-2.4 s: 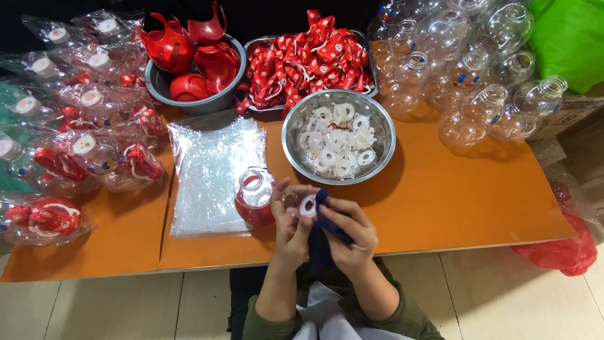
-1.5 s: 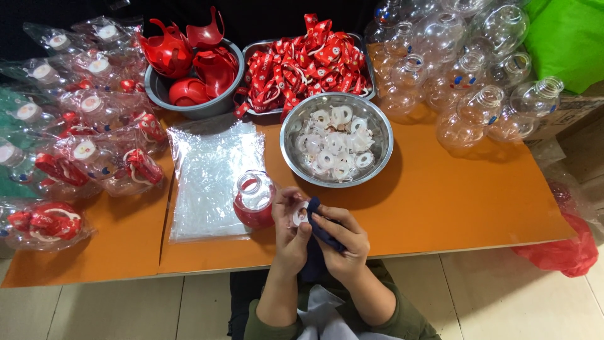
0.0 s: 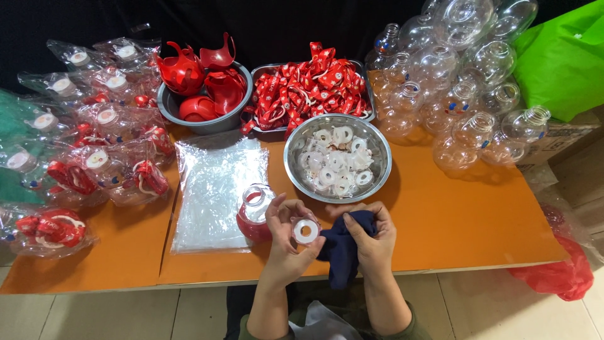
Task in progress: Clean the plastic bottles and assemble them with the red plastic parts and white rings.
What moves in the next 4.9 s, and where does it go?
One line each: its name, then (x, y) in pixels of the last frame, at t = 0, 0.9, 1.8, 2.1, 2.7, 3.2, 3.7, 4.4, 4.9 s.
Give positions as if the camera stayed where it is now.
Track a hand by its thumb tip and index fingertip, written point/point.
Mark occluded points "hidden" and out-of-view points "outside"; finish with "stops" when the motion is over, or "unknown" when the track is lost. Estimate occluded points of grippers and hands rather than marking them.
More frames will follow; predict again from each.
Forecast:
clear bottle cap with white ring: (305, 231) (307, 218) (306, 218) (304, 218) (301, 219) (298, 217) (301, 218) (301, 220) (312, 210)
dark blue cloth: (343, 246) (353, 246) (341, 248) (354, 229) (349, 231) (329, 228) (330, 244) (336, 226) (336, 226)
left hand: (324, 238)/(289, 196) (304, 216)/(309, 203) (298, 209)/(307, 207) (295, 207)/(305, 205) (291, 207)/(300, 204) (287, 208)/(303, 209) (291, 208)/(296, 204) (287, 210)/(300, 208) (298, 202)/(309, 199)
right hand: (346, 216)/(359, 223) (316, 231)/(313, 225) (313, 236)/(303, 234) (320, 223)/(310, 219) (318, 230)/(303, 222) (310, 235)/(291, 231) (313, 233)/(297, 226) (301, 223)/(301, 218) (342, 193)/(336, 190)

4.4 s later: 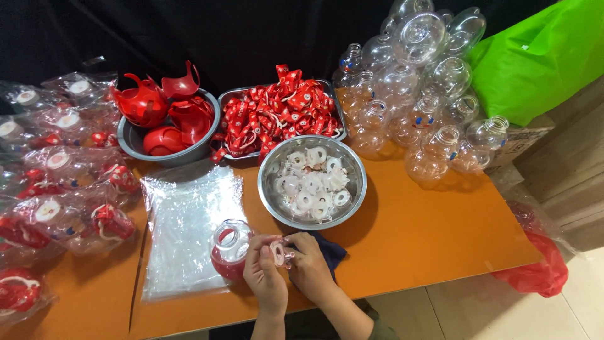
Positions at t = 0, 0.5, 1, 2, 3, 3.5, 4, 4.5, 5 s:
clear bottle cap with white ring: (280, 253) (290, 241) (292, 239) (297, 239) (295, 240) (289, 249) (281, 263) (286, 271) (286, 264)
small cream cap plug: hidden hidden hidden hidden (309, 171) (316, 212) (292, 292) (285, 290) (287, 285)
left hand: (264, 246)/(278, 242) (275, 235)/(287, 229) (279, 234)/(290, 228) (285, 231)/(298, 227) (284, 232)/(296, 228) (272, 250)/(282, 227) (257, 263)/(280, 249) (262, 275)/(278, 259) (279, 277)/(279, 259)
right hand: (281, 255)/(280, 250) (320, 220)/(313, 217) (323, 178)/(304, 172) (317, 182)/(311, 185) (313, 179)/(304, 167) (314, 214)/(310, 211) (295, 281)/(293, 280) (288, 283)/(291, 278) (291, 279)/(291, 272)

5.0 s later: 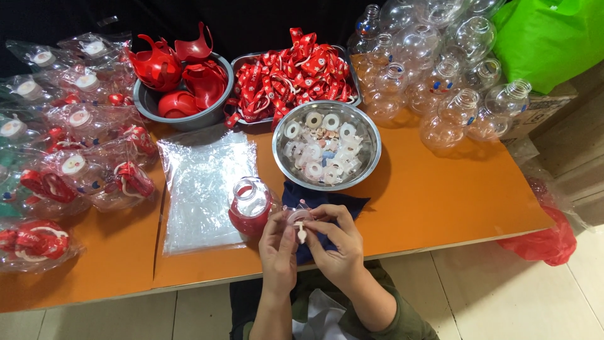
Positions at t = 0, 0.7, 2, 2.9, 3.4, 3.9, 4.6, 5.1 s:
small cream cap plug: (301, 233) (304, 230) (307, 221) (308, 214) (299, 214) (299, 214) hidden hidden
left hand: (293, 229)/(292, 214) (300, 232)/(297, 219) (303, 222)/(300, 212) (300, 220)/(297, 205) (296, 222)/(289, 202) (296, 225)/(286, 198) (297, 223)/(295, 211) (296, 222)/(295, 213)
right hand: (305, 228)/(305, 222) (306, 226)/(307, 225) (309, 224)/(305, 205) (303, 218)/(303, 199) (301, 217)/(298, 202) (304, 218)/(299, 214) (296, 220)/(300, 200) (296, 221)/(297, 203)

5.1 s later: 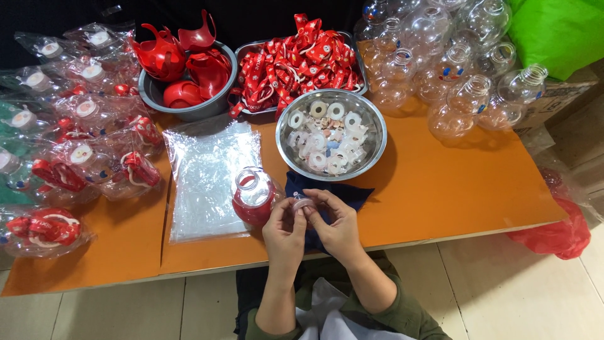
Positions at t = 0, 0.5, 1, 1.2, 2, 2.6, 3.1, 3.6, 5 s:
clear bottle cap with white ring: (303, 205) (302, 204) (300, 205) (295, 211) (297, 190) (243, 180) (242, 183) (248, 183) (248, 175)
left hand: (301, 210)/(300, 201) (302, 210)/(299, 197) (294, 210)/(294, 187) (289, 210)/(289, 184) (234, 205)/(225, 193) (263, 181)/(243, 167) (264, 180)/(243, 165) (266, 181)/(245, 165) (272, 179)/(247, 165)
right hand: (302, 209)/(303, 191) (303, 208)/(304, 188) (299, 216)/(307, 177) (295, 231)/(303, 182) (291, 204)/(294, 172) (242, 189)/(234, 169) (257, 187)/(229, 184) (250, 192)/(240, 175) (247, 192)/(251, 151)

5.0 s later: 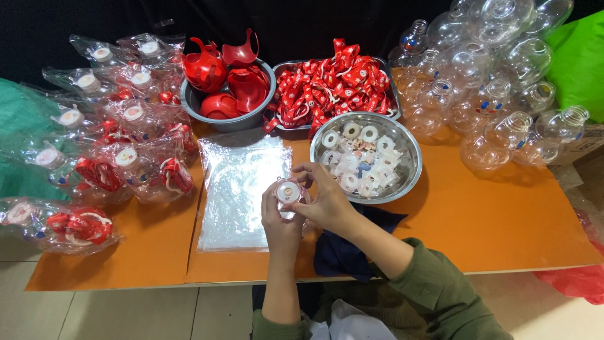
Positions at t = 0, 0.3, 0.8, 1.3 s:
left hand: (308, 198)/(285, 182) (309, 197)/(284, 182) (308, 197)/(281, 183) (296, 218)/(260, 189)
right hand: (284, 209)/(292, 169) (283, 208)/(289, 171) (283, 206)/(299, 177) (332, 240)/(335, 213)

